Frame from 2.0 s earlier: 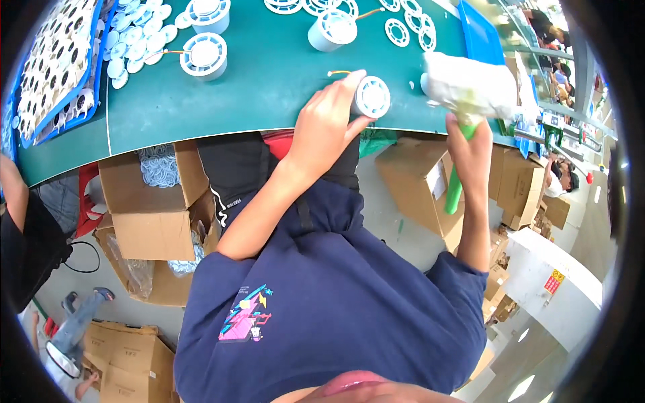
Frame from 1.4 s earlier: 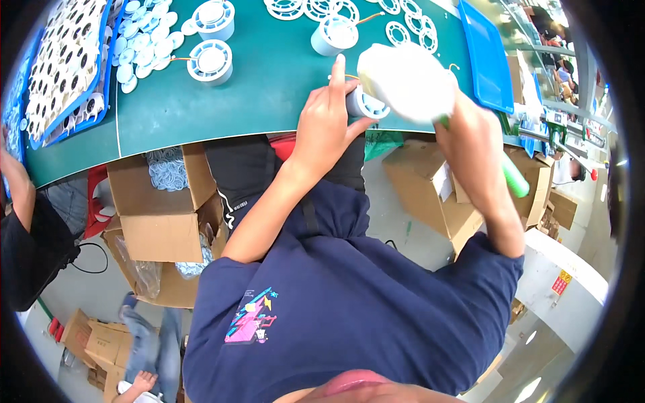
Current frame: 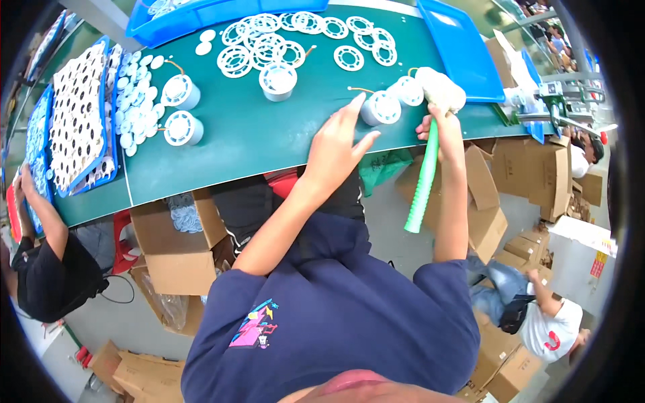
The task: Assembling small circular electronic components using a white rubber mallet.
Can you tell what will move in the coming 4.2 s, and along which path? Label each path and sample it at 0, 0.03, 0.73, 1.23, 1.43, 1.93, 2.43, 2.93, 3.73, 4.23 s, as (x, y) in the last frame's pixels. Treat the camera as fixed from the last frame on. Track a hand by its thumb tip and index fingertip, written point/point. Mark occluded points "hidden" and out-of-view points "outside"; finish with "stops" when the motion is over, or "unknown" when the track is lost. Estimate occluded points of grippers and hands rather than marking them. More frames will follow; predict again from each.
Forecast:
white mallet with green handle: (435, 121) (435, 120) (423, 106) (423, 106) (423, 106) (423, 106) (423, 106) (423, 106) (423, 106) (441, 107)
round pale blue component with wire: (278, 82) (278, 82) (274, 105) (280, 124) stops
white slotted plastic ring: (349, 58) (349, 58) (348, 57) (322, 95) (316, 90) (316, 85) (281, 121) (288, 122) (283, 122) (282, 123)
left hand: (369, 129)/(356, 93) (359, 131)/(344, 95) (298, 104)/(265, 83) (302, 138)/(266, 104) (297, 137)/(264, 105) (299, 140)/(262, 102) (299, 140)/(259, 103) (295, 142)/(263, 105) (307, 140)/(261, 103) (302, 139)/(267, 110)
right hand: (432, 105)/(429, 113) (432, 103)/(427, 115) (346, 70)/(349, 57) (314, 87)/(309, 79) (313, 97)/(310, 67) (312, 105)/(316, 65) (284, 142)/(282, 99) (287, 143)/(289, 104) (349, 107)/(361, 73) (436, 128)/(443, 116)

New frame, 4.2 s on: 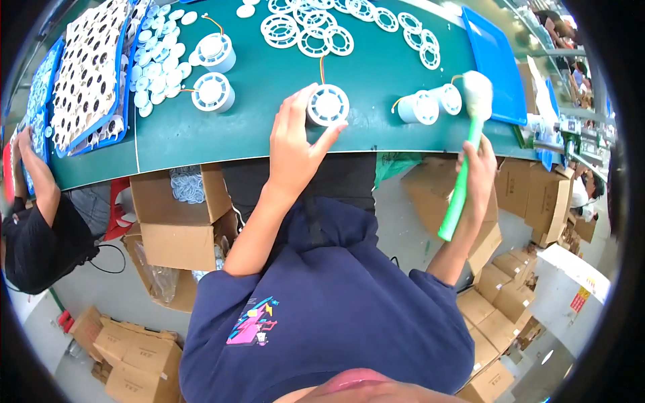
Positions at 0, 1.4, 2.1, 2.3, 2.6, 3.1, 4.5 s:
white mallet with green handle: (476, 124) (370, 145) (423, 150) (414, 131) (417, 116) (467, 119) (460, 118)
round pale blue component with wire: (419, 108) (419, 108) (419, 108) (419, 108) (419, 108) (419, 108) (485, 73)
round pale blue component with wire: (326, 106) hidden (335, 104) (334, 103) (333, 108) (386, 96) (365, 109)
white slotted plastic ring: (328, 105) hidden (335, 103) (334, 103) (334, 106) hidden (364, 107)
left hand: (344, 126)/(315, 87) (338, 117)/(307, 77) (343, 125)/(302, 77) (342, 125)/(303, 76) (339, 130)/(319, 91) (396, 116)/(383, 83) (365, 127)/(355, 90)
right hand: (467, 142)/(473, 132) (384, 196)/(384, 145) (414, 184)/(395, 174) (417, 167)/(399, 154) (431, 149)/(412, 134) (457, 140)/(472, 127) (472, 64)/(491, 78)

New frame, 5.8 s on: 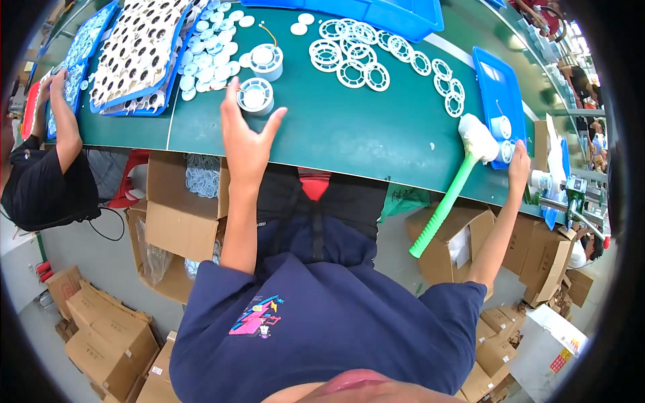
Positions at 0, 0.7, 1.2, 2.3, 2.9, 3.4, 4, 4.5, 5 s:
white mallet with green handle: (469, 162) (469, 162) (469, 162) (469, 162) (469, 162) (469, 162) (476, 167) (438, 148) (410, 92)
round pale blue component with wire: (255, 97) (300, 130) (302, 130) (359, 136) stops
white slotted plastic ring: (352, 74) (357, 74) (363, 114) (362, 135) stops
left hand: (281, 111)/(236, 81) (313, 146)/(293, 109) (312, 146)/(295, 110) (358, 157)/(346, 108) (355, 157)/(346, 110) (359, 158)/(347, 110) (366, 158)/(352, 117) (362, 157)/(344, 109) (366, 154)/(338, 101)
right hand: (518, 143)/(521, 143) (358, 88)/(366, 73) (367, 131)/(368, 121) (364, 157)/(369, 121) (358, 157)/(367, 120) (360, 158)/(373, 119) (469, 181)/(482, 174) (421, 170)/(429, 155) (418, 124)/(418, 92)

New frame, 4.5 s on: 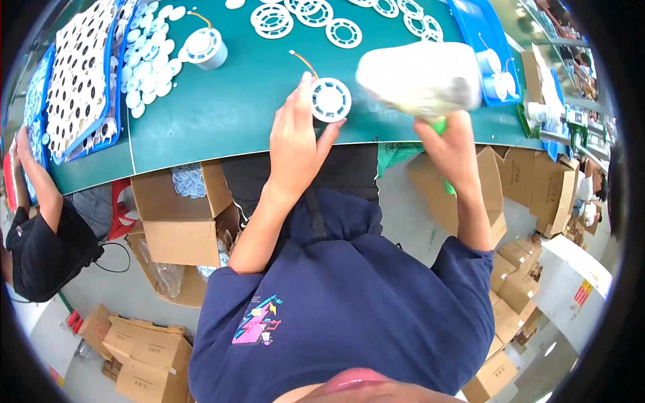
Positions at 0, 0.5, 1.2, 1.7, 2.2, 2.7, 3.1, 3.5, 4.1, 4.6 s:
white mallet with green handle: (425, 96) (374, 38) (391, 162) (441, 118) (404, 69) (407, 77) stops
round pale blue component with wire: (329, 101) (331, 97) (333, 98) (335, 104) (334, 105) (475, 51) (491, 57) (504, 63) stops
round pale blue component with wire: (206, 48) (206, 48) (206, 48) (206, 48) (206, 48) (206, 48) (206, 48) (202, 50) (267, 100) (266, 100)
white slotted plastic ring: (330, 100) (334, 94) (337, 94) (339, 101) (337, 104) (485, 54) hidden hidden hidden hidden
white slotted plastic ring: (272, 20) (272, 20) (272, 20) (272, 20) (272, 20) (272, 20) (272, 20) (272, 20) (282, 19) (310, 87)
left hand: (340, 121)/(303, 74) (343, 117)/(295, 67) (341, 117)/(290, 69) (344, 122)/(304, 70) (341, 126)/(320, 91) (342, 132)/(328, 98) (305, 114)/(286, 84) (231, 52)/(183, 34) (290, 104)/(260, 79) (286, 109)/(259, 83)
right hand: (410, 123)/(416, 104) (396, 71)/(387, 35) (407, 143)/(404, 128) (419, 128)/(420, 111) (396, 89)/(418, 64) (463, 60)/(494, 42) (501, 52)/(506, 53) (415, 34)/(414, 18) (298, 18)/(304, 14) (314, 109)/(314, 69)

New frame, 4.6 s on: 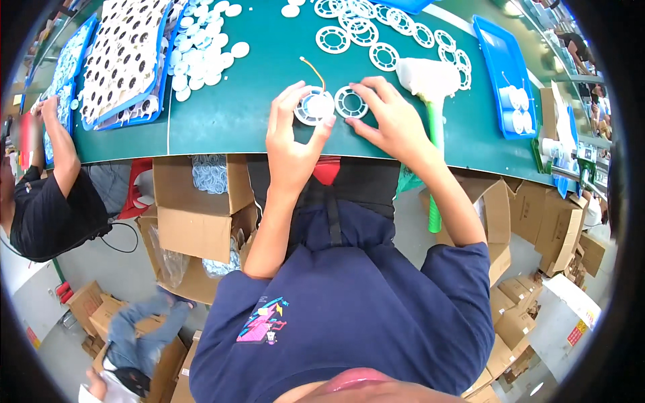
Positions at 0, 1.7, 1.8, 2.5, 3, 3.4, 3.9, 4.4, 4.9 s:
white mallet with green handle: (433, 104) (432, 107) (435, 106) (412, 95) (381, 96) (377, 87) (377, 87) (377, 87) (380, 106)
round pale blue component with wire: (313, 107) (332, 117) (333, 115) (336, 115) stops
white slotted plastic ring: (351, 102) (333, 116) (334, 114) (336, 114) stops
left hand: (327, 118)/(306, 91) (352, 133)/(318, 101) (352, 131)/(317, 100) (356, 133)/(320, 96) (353, 134)/(325, 94) (339, 135)/(323, 97) (339, 138)/(324, 96) (351, 144)/(323, 94) (355, 138)/(325, 100)
right hand: (349, 123)/(355, 86) (422, 115)/(447, 94) (429, 121)/(448, 97) (411, 118)/(415, 99) (368, 140)/(396, 93) (333, 139)/(332, 93) (337, 141)/(335, 100) (335, 140)/(335, 92) (375, 127)/(398, 89)

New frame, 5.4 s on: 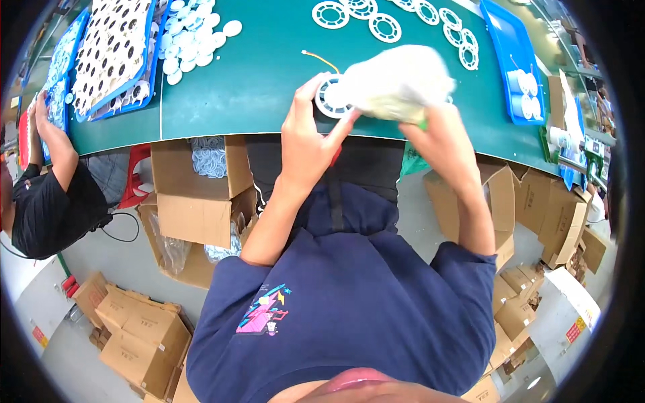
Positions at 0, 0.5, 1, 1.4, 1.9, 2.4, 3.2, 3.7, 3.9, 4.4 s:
white mallet with green handle: (405, 96) (381, 57) (368, 126) (411, 130) (427, 72) (422, 80) stops
round pale blue component with wire: (334, 97) (342, 94) (346, 97) (349, 99) (342, 105) (381, 87) (516, 58) stops
white slotted plastic ring: (335, 96) (343, 94) (348, 95) (352, 96) (344, 103) (387, 87) (521, 58) stops
left hand: (356, 116)/(321, 77) (355, 113)/(313, 72) (342, 109)/(307, 72) (354, 120)/(316, 75) (348, 126)/(325, 86) (396, 110)/(382, 53) outside outside outside outside
right hand: (406, 117)/(410, 95) (401, 68)/(396, 41) (394, 117)/(386, 102) (417, 126)/(414, 113) (424, 86)/(433, 64) (382, 112)/(412, 56) (452, 36)/(468, 25) (438, 39)/(451, 28) stops

